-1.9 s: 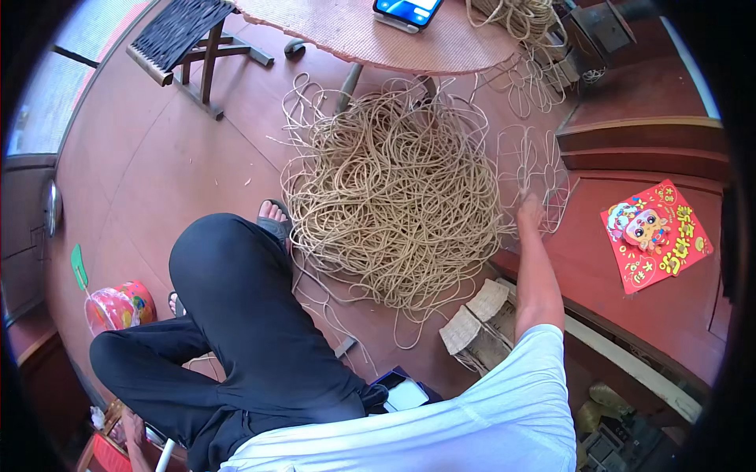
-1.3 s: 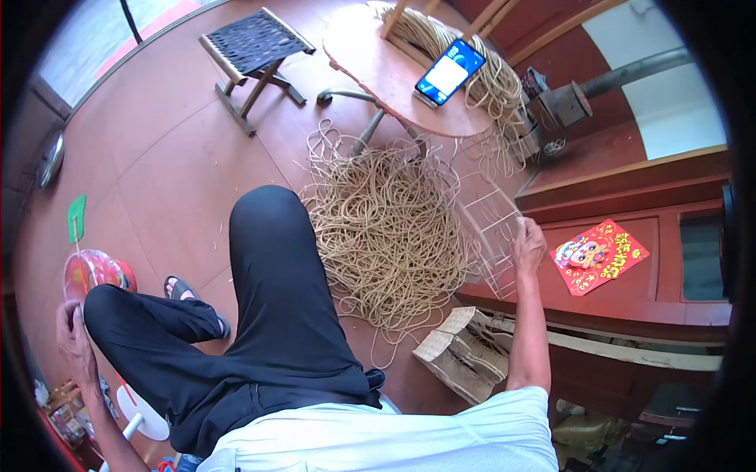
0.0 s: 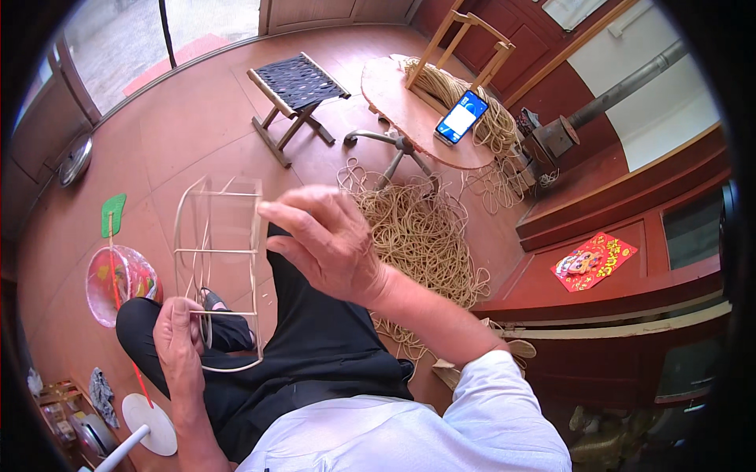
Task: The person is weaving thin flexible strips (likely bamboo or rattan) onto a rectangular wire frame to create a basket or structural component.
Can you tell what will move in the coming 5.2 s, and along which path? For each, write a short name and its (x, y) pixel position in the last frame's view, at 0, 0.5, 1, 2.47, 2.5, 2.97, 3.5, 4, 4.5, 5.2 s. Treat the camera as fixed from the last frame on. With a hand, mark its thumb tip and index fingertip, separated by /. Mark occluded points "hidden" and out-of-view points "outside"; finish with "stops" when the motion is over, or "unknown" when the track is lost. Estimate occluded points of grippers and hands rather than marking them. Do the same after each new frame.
rectangular wire basket frame: (220, 269) (191, 280) (192, 284) (189, 285) (189, 286) (188, 282) (199, 274) stops
long tan twisted cord strand: hidden hidden hidden hidden hidden (396, 266) (361, 273) (324, 316) (327, 349) (283, 302)
left hand: (175, 298)/(196, 315) (152, 314)/(168, 309) (154, 313)/(165, 309) (145, 315)/(161, 313) (145, 316)/(161, 314) (133, 309)/(131, 296) (320, 332)/(291, 281) (210, 355)/(223, 372) unknown
right hand: (268, 244)/(264, 209) (317, 291)/(314, 281) (361, 289)/(364, 277) (376, 313)/(389, 304) (376, 312)/(389, 305) (393, 262)/(384, 268) (305, 311)/(290, 298) (419, 238)/(415, 242) (485, 261)/(487, 261) (312, 331)/(299, 334)

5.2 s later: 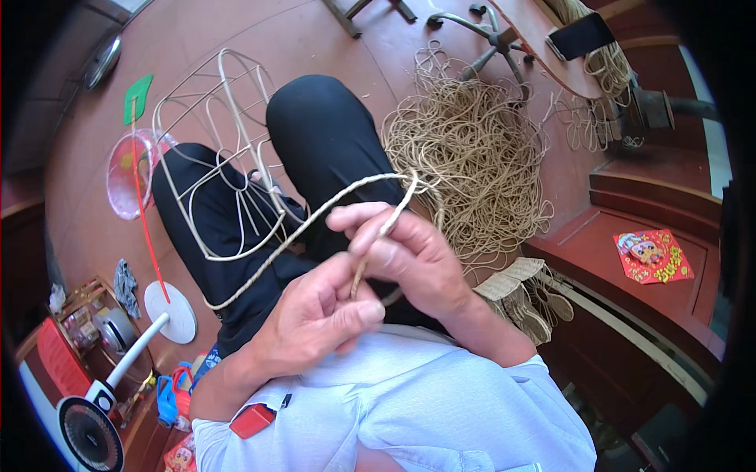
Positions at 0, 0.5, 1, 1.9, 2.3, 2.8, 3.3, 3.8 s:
long tan twisted cord strand: (337, 198) (280, 243) (309, 265) (197, 311) (198, 308) (203, 302) (196, 299) (193, 294)
left hand: (377, 306)/(384, 283) (77, 291)/(89, 294) (94, 290)/(87, 288) (273, 236)/(283, 231) (272, 188)/(277, 182) (273, 206)/(273, 192) (282, 211)/(284, 200) (287, 213)/(284, 199)
right hand: (372, 248)/(351, 246) (526, 157)/(521, 154) (505, 157)/(485, 159) (337, 236)/(329, 221) (323, 210)/(321, 197) (325, 202)/(323, 189) (317, 205)/(317, 189) (317, 208)/(317, 194)

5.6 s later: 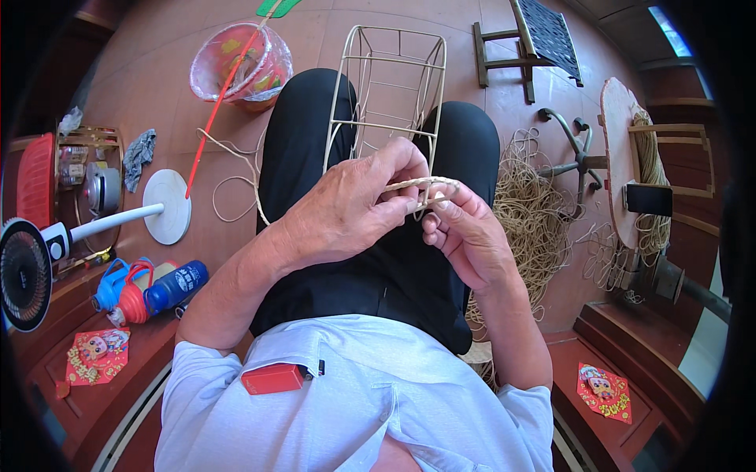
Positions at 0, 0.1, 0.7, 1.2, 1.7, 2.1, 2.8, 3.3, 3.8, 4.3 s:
long tan twisted cord strand: (262, 217) (263, 219) (263, 222) (271, 227) (270, 227) (270, 228) (271, 229) (269, 230) (267, 224) (284, 213)
left hand: (409, 199)/(412, 182) (410, 201)/(412, 183) (406, 213)/(404, 197) (409, 222)/(411, 203) (396, 219)/(403, 208) (403, 220)/(408, 202) (396, 220)/(400, 211) (389, 217)/(395, 209) (402, 171)/(402, 161) (391, 216)/(401, 202)
right hand: (442, 193)/(429, 191) (440, 196)/(430, 192) (428, 205)/(434, 193) (431, 207)/(432, 197) (419, 215)/(416, 202) (422, 216)/(418, 206) (426, 210)/(426, 200) (412, 213)/(425, 201) (417, 211)/(434, 201) (419, 211)/(442, 204)

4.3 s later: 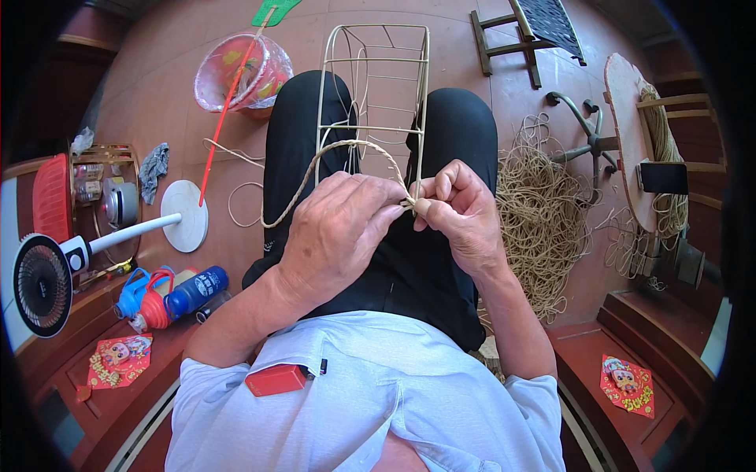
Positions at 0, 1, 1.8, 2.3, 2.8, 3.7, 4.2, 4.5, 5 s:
rectangular wire basket frame: (373, 114) (374, 115) (372, 115) (373, 115) (373, 118) (380, 118) (380, 103) (385, 107) (387, 107)
long tan twisted cord strand: (283, 214) (281, 210) (300, 95) (304, 172) (306, 167) (304, 145) (277, 221) (295, 201) (290, 185)
left hand: (389, 209)/(396, 194) (392, 193)/(395, 183) (392, 229)/(395, 206) (405, 264)/(407, 247) (408, 248)/(412, 242) (345, 227)/(349, 228) (166, 276)/(161, 277) (203, 236)/(197, 228) (232, 230)/(233, 232)
right hand: (417, 202)/(441, 194) (418, 199)/(444, 192) (419, 198)/(443, 197) (418, 200)/(441, 195) (421, 204)/(425, 191) (416, 195)/(424, 193) (419, 177)/(435, 175) (422, 180)/(437, 178) (429, 180)/(442, 176)

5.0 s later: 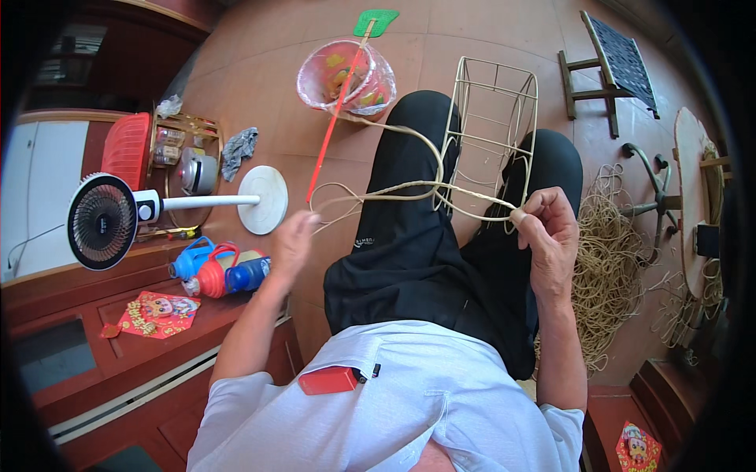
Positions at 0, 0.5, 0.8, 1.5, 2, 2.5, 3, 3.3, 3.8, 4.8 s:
long tan twisted cord strand: (384, 192) (396, 199) (392, 207) (376, 201) (391, 198) (381, 235) (391, 218) (396, 212) (414, 195) (384, 208)
left hand: (314, 224)/(313, 227) (290, 231)/(290, 228) (409, 241)/(408, 229) (301, 157)/(298, 139) (321, 189)/(326, 181) (423, 274)/(453, 266) (454, 258)/(482, 227) (465, 251)/(481, 216) (506, 291)/(499, 285) (215, 204)/(214, 204)
right hand: (515, 210)/(526, 207) (511, 202)/(521, 201) (523, 205)/(532, 209) (515, 206)/(527, 210) (510, 211)/(519, 210) (508, 214)/(500, 209) (513, 226)/(503, 214) (518, 230)/(504, 215) (512, 230)/(506, 214) (486, 219)/(498, 219)

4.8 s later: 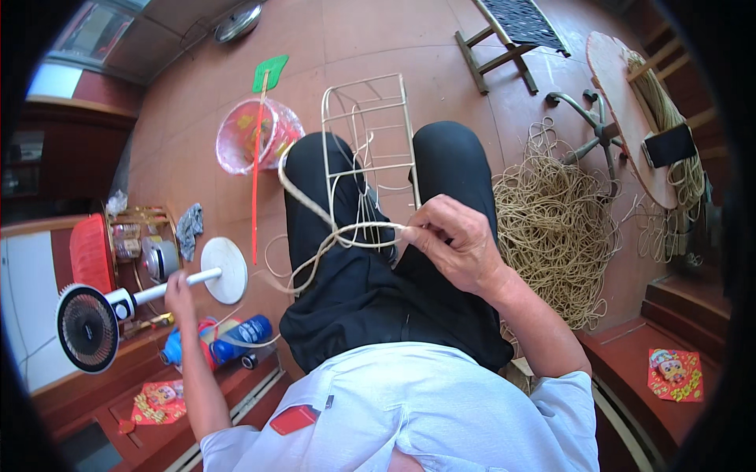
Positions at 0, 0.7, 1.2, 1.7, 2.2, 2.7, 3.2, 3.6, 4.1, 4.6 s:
long tan twisted cord strand: (321, 248) (328, 231) (330, 250) (337, 248) (312, 255) (324, 267) (335, 239) (333, 232) (338, 247) (305, 257)
left hand: (179, 282)/(178, 282) (317, 270)/(316, 264) (211, 315)/(209, 318) (352, 284)/(344, 262) (238, 274)/(237, 272) (392, 280)/(406, 250) (437, 299)/(427, 296) (423, 327)/(413, 323) (337, 315)/(348, 321) (125, 296)/(132, 299)
right hand: (405, 235)/(418, 231) (416, 228)/(427, 225) (409, 236)/(415, 228) (414, 235)/(423, 227) (411, 234)/(420, 227) (429, 234)/(424, 230) (440, 235)/(424, 232) (442, 237)/(419, 229) (416, 249)/(414, 232) (407, 241)/(416, 233)

